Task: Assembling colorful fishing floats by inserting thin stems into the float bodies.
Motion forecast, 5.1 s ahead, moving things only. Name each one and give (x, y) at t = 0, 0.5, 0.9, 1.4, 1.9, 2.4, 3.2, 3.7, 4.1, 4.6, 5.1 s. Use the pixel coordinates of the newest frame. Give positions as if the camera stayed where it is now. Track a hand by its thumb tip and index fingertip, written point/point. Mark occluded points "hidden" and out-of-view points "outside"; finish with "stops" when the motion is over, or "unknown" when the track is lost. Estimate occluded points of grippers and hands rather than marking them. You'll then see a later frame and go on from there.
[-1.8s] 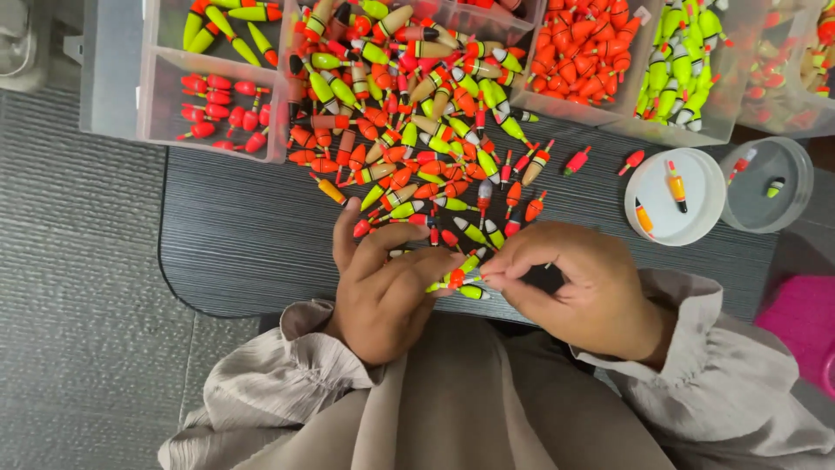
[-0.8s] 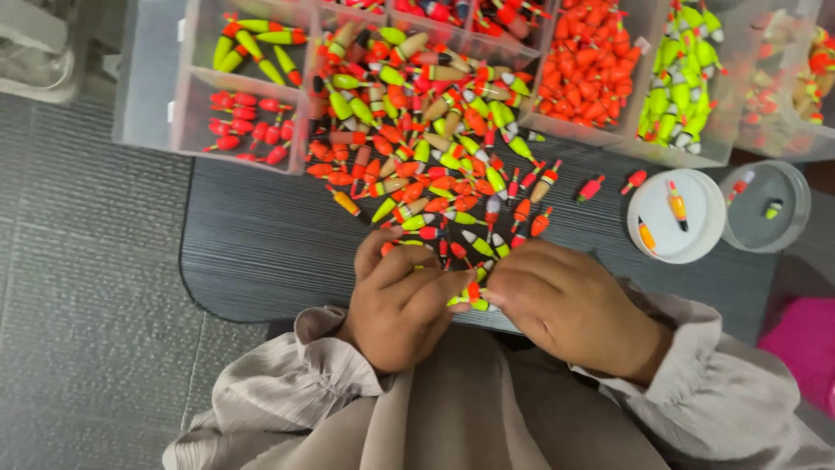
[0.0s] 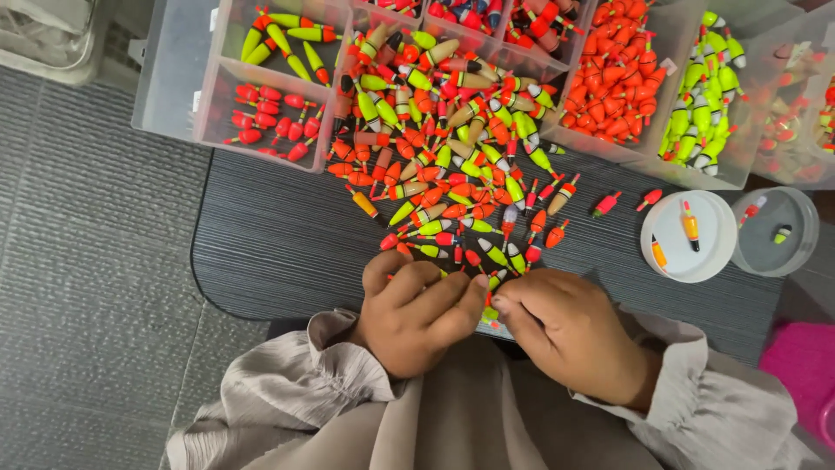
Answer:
tan float with yellow and orange bands: (488, 298) (484, 299) (487, 301) (474, 290) (470, 281) (468, 280) (461, 277) (432, 278) (439, 275) (422, 282) (432, 288)
slim neon yellow float: (487, 319) (467, 319) (474, 341) (456, 314) (449, 307) (447, 306) (436, 297) (405, 293) (414, 291) (393, 295) (402, 301)
left hand: (472, 292)/(481, 289) (466, 291)/(483, 283) (480, 294)/(486, 294) (445, 286)/(472, 280) (439, 282)/(467, 271) (442, 283)/(464, 272) (454, 282)/(454, 267) (423, 287)/(431, 271) (434, 278)/(433, 263) (409, 293)/(426, 270) (421, 296)/(440, 273)
right hand: (501, 301)/(507, 312) (505, 305)/(507, 308) (501, 298)/(501, 318) (515, 234)/(532, 173) (491, 237)/(498, 182) (492, 212)/(505, 173) (515, 225)/(517, 234) (546, 195)/(542, 190) (525, 167)/(528, 160) (525, 157)/(519, 155) (492, 279)/(463, 279)

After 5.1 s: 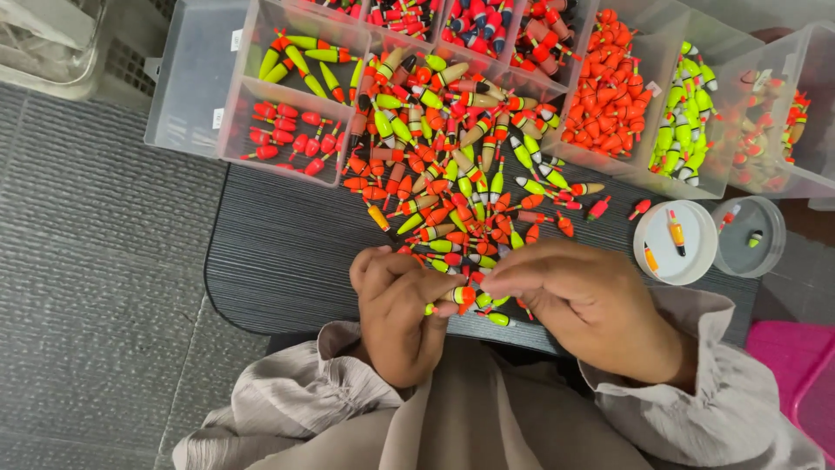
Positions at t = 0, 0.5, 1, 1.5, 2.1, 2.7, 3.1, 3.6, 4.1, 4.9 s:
tan float with yellow and orange bands: (458, 295) (464, 292) (479, 298) (497, 296) (488, 295) (727, 162) hidden hidden hidden hidden
slim neon yellow float: (429, 308) (435, 305) (447, 310) (490, 334) (463, 311) (439, 313) (459, 302) (495, 311) (523, 247) hidden
thin float stem: (480, 289) (486, 291) (495, 296) hidden hidden hidden hidden hidden hidden hidden
left hand: (449, 303)/(463, 280) (457, 295)/(463, 277) (469, 303)/(475, 282) (478, 298)/(493, 290) (456, 293)/(484, 282) (453, 293)/(467, 275) (479, 297)/(472, 291) (494, 307)/(490, 294) (507, 302)/(498, 276) (530, 276)/(519, 247)
right hand: (514, 285)/(488, 286) (502, 297)/(493, 284) (508, 294)/(504, 288) (507, 287)/(520, 324) (509, 295)/(526, 312) (737, 184)/(718, 181) (809, 174)/(807, 152) (517, 316)/(516, 296) (530, 275)/(545, 264) (537, 239)/(541, 220)

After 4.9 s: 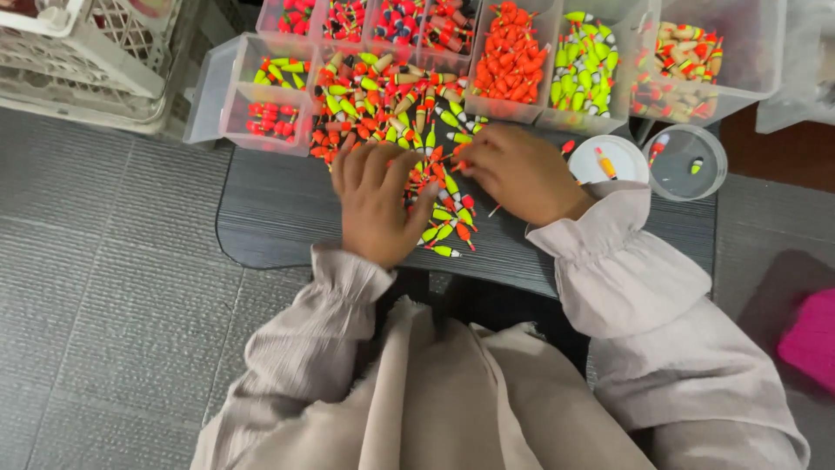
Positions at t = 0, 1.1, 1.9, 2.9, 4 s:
left hand: (436, 182)/(420, 157) (437, 164)/(435, 168) (436, 167)/(436, 169) (399, 160)/(406, 152) (428, 163)/(424, 163)
right hand: (463, 171)/(466, 157) (451, 176)/(453, 158) (452, 179)/(452, 157) (485, 147)/(486, 133) (442, 170)/(444, 154)

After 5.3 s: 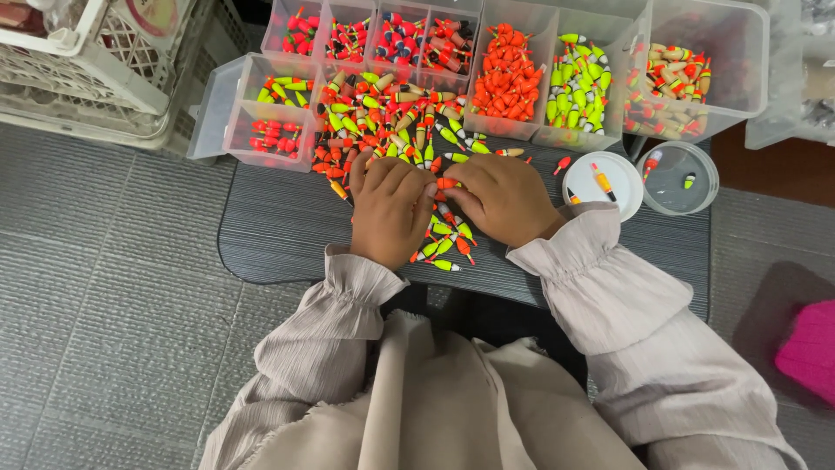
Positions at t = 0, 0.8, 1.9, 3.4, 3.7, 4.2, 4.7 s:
left hand: (434, 181)/(432, 183) (434, 182)/(433, 181) (418, 177)/(421, 168) (433, 183)/(431, 184) stops

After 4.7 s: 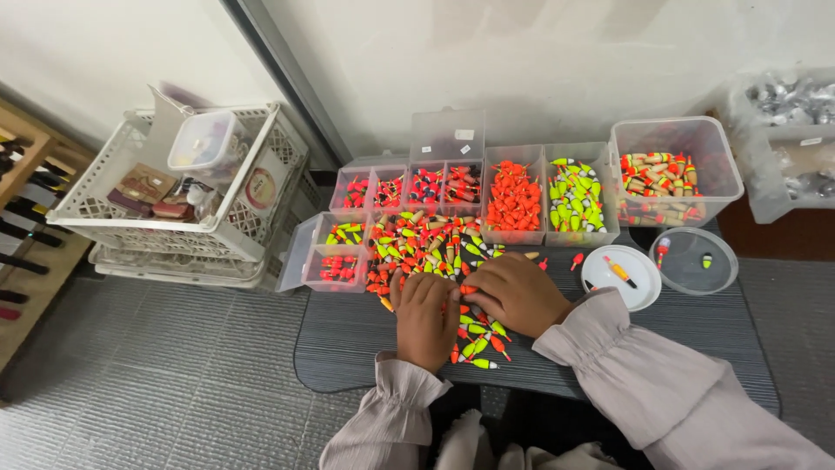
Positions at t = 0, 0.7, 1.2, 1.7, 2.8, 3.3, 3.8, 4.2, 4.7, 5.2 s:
small orange float: hidden hidden (458, 287) (461, 288) (474, 276) (473, 272) (470, 270) (480, 262) hidden hidden
left hand: (454, 289)/(457, 293) (439, 286)/(439, 276) (451, 288)/(450, 287) (448, 287)/(449, 292) (465, 276)/(460, 276) (461, 271)/(462, 271) (456, 269)/(459, 268) (461, 271)/(459, 265) (451, 271)/(456, 263) (469, 277)/(464, 273)
right hand: (467, 297)/(464, 280) (463, 291)/(462, 277) (459, 286)/(461, 276) (453, 295)/(458, 275) (463, 285)/(470, 267) (466, 278)/(473, 264) (466, 278)/(465, 257) (475, 267)/(476, 253) (513, 276)/(519, 271) (475, 290)/(479, 273)

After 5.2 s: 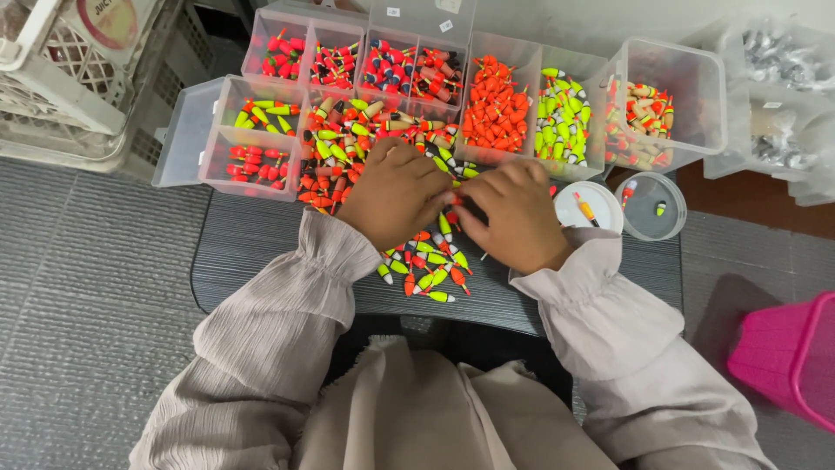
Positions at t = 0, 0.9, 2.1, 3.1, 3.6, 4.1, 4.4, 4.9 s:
small orange float: (457, 200) (456, 188) (459, 190) (467, 185) hidden hidden hidden hidden
small red float: hidden hidden hidden hidden (449, 206) (450, 196) (451, 191) (455, 188)
left hand: (453, 193)/(444, 186) (447, 183)/(442, 179) (449, 186)/(442, 183) (453, 184)/(446, 176) (431, 166)/(433, 155) (456, 192)/(446, 184) (459, 199)/(451, 178) (460, 195)/(452, 175)
right hand: (455, 208)/(463, 189) (451, 195)/(460, 176) (448, 202)/(462, 175) (456, 189)/(466, 172) (451, 217)/(450, 199) (458, 196)/(449, 188) (463, 197)/(458, 182) (465, 193)/(462, 181)

